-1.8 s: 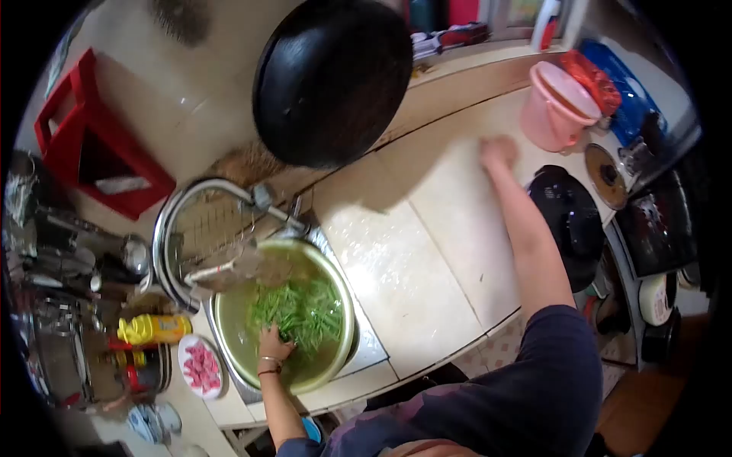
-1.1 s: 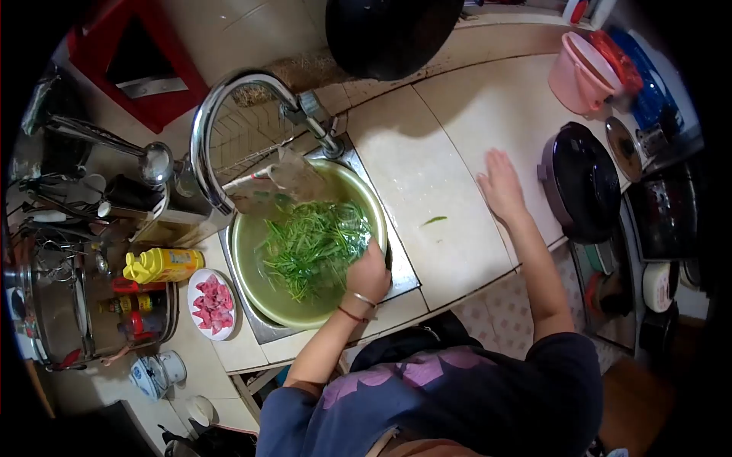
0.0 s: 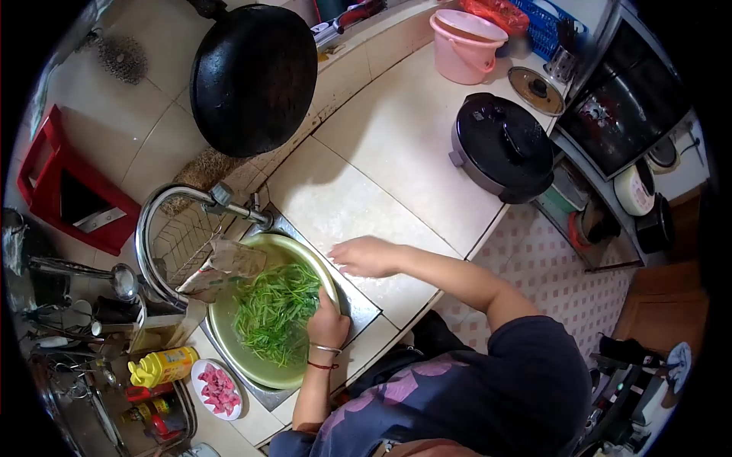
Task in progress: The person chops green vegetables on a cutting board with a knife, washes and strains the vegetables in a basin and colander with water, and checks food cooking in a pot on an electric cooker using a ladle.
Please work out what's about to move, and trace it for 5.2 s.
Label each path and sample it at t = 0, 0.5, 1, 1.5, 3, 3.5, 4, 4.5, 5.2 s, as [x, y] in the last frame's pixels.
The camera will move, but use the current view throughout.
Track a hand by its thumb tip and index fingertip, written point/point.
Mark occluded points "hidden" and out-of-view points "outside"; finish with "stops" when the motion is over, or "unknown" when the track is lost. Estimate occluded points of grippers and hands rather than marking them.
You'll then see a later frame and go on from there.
chopped green vegetables: [276, 308] [267, 310] [276, 324] [286, 315] hidden hidden [286, 322] [286, 322] [268, 321]
black pressure cooker: [503, 146] [503, 146] [503, 146] [502, 146] [664, 222] [662, 221] [662, 211] hidden hidden
left hand: [339, 315]/[319, 284] [291, 333]/[266, 317] [260, 331]/[264, 336] [293, 334]/[276, 326] [615, 167]/[605, 155] [610, 170]/[601, 159] [592, 197]/[583, 190] [461, 367]/[434, 371] [288, 340]/[255, 341]
right hand: [343, 266]/[330, 256] [299, 313]/[288, 302] [300, 281]/[290, 271] [503, 140]/[514, 119] [674, 222]/[677, 214] [672, 221]/[675, 213] [667, 194]/[669, 191] [554, 263]/[542, 253] [289, 323]/[256, 294]

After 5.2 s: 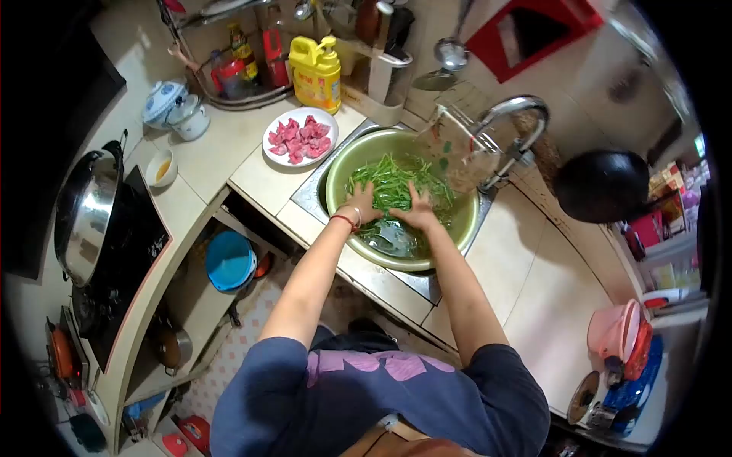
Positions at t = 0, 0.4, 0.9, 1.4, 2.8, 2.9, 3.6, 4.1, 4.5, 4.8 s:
chopped green vegetables: [396, 194] [402, 203] [422, 190] [440, 199] [416, 195] [420, 196] [398, 189] [402, 181] [402, 181] [408, 206]
white plastic colander: hidden hidden hidden hidden [240, 277] [237, 280] [195, 296] [234, 249] [452, 266] [537, 279]
blue plastic basin: [231, 260] [231, 260] [245, 272] hidden [228, 260] stops
left hand: [381, 216]/[371, 181] [329, 197]/[331, 187] [241, 280]/[243, 279] [233, 277]/[236, 277] [221, 284]/[221, 286] [221, 285]/[221, 287] [186, 314]/[186, 309] [175, 279]/[172, 280] [385, 195]/[389, 174] [409, 195]/[401, 166]
right hand: [395, 215]/[416, 181] [431, 201]/[438, 186] [426, 213]/[425, 191] [438, 220]/[441, 202] [419, 210]/[420, 205] [423, 212]/[422, 208] [397, 209]/[397, 191] [378, 220]/[379, 204] [474, 316]/[476, 303] [517, 325]/[505, 322]

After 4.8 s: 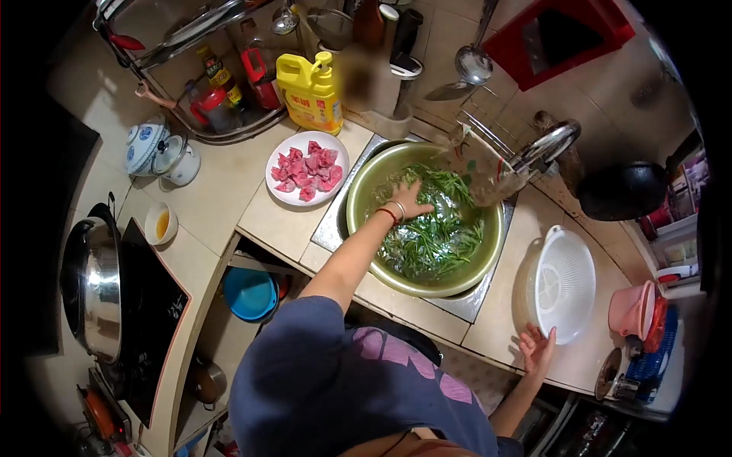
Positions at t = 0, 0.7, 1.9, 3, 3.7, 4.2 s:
left hand: [430, 212]/[417, 180] [419, 233]/[419, 199] [414, 228]/[411, 194] [408, 214]/[408, 206] [422, 247]/[418, 220] [422, 206]/[412, 210]
right hand: [547, 331]/[535, 327] [436, 226]/[440, 201] [433, 213]/[434, 190] [434, 202]/[432, 194] [424, 233]/[437, 238] [435, 214]/[453, 207]

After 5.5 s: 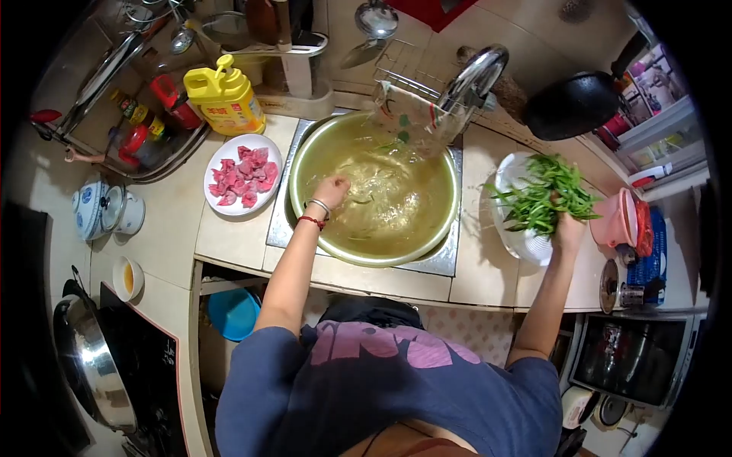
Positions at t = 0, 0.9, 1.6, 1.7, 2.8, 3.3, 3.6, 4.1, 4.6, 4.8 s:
green plastic basin: [374, 190] [374, 190] [374, 190] [374, 190] [354, 183] [358, 178] [369, 178] [363, 141] [345, 189] [350, 192]
chopped green vegetables: [547, 195] [528, 213] stops
left hand: [350, 184]/[346, 179] [374, 238]/[374, 234] [309, 231]/[303, 209] [293, 234]/[283, 214] [302, 195]/[299, 178] [331, 183]/[328, 173] [368, 167]/[362, 174] [391, 152]/[375, 160] [271, 203]/[272, 201] [264, 207]/[268, 202]
right hand: [549, 196]/[554, 186] [367, 165]/[370, 164] [529, 192]/[527, 186] [549, 197]/[552, 189] [416, 247]/[423, 229] [417, 247]/[418, 237] [413, 249]/[416, 242] [442, 199]/[447, 185] [460, 109]/[455, 113] [460, 111]/[454, 116]

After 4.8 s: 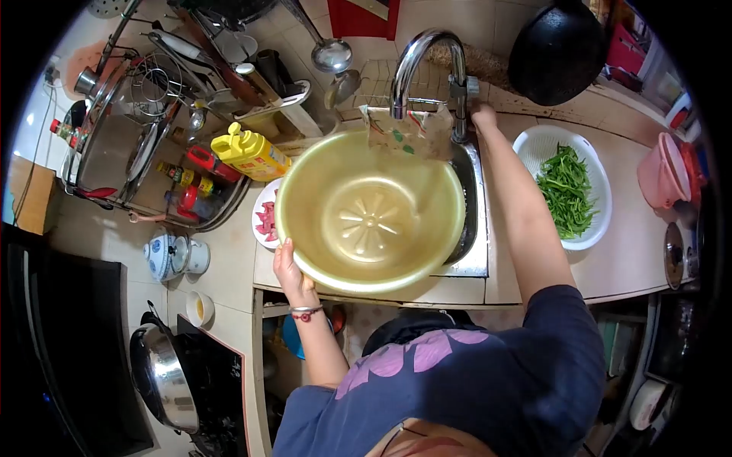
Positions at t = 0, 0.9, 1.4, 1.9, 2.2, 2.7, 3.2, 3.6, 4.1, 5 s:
green plastic basin: [369, 211] [312, 337] stops
chopped green vegetables: [565, 192] [565, 192] [433, 201] [390, 202] [390, 202] [390, 202] [390, 202] hidden hidden hidden
white plastic colander: [563, 187] [561, 188] [423, 198] [380, 198] [380, 198] [380, 198] [380, 198] hidden hidden hidden
white plate of raw meat: [267, 216] [267, 216] [267, 216] [267, 216] [275, 215] [267, 263] [285, 430] outside outside outside
left hand: [288, 239]/[292, 234] [367, 230]/[359, 215] [366, 222]/[371, 214] [286, 246]/[290, 249] [278, 243]/[289, 240] [278, 292]/[283, 281] [310, 443]/[308, 433] outside outside outside
right hand: [467, 103]/[465, 109] [584, 234]/[588, 230] [463, 232]/[468, 221] [578, 230]/[596, 232] [508, 186]/[518, 171] [471, 197]/[478, 168] [330, 369]/[314, 361] outside outside outside

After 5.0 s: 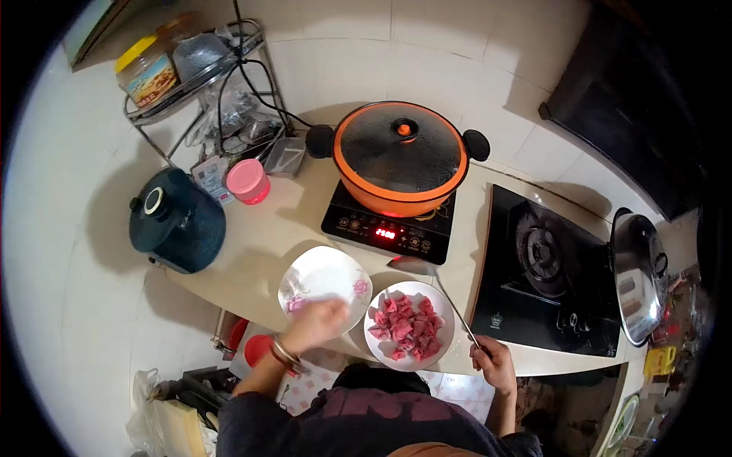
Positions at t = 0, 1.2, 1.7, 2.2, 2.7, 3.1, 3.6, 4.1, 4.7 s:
metal ladle: [446, 299] [490, 175] [487, 178] [490, 170] [422, 177] [416, 153] [462, 156] [412, 164] [456, 152]
orange-rimmed glass pot lid: [400, 149] [404, 148] [412, 126] [360, 109] [260, 236] [276, 250] [277, 247] [271, 249] [263, 243]
left hand: [348, 314]/[349, 310] [383, 140]/[386, 132] [379, 121]/[388, 95] [314, 103]/[332, 80] [219, 255]/[228, 229] [241, 264]/[252, 243] [244, 262]/[253, 242] [238, 268]/[246, 245] [225, 262]/[233, 237]
right hand: [476, 350]/[470, 340] [494, 210]/[483, 205] [489, 207]/[478, 203] [499, 212]/[492, 202] [455, 191]/[450, 185] [454, 175]/[452, 173] [506, 178]/[506, 174] [447, 182]/[444, 180] [499, 189]/[495, 181]

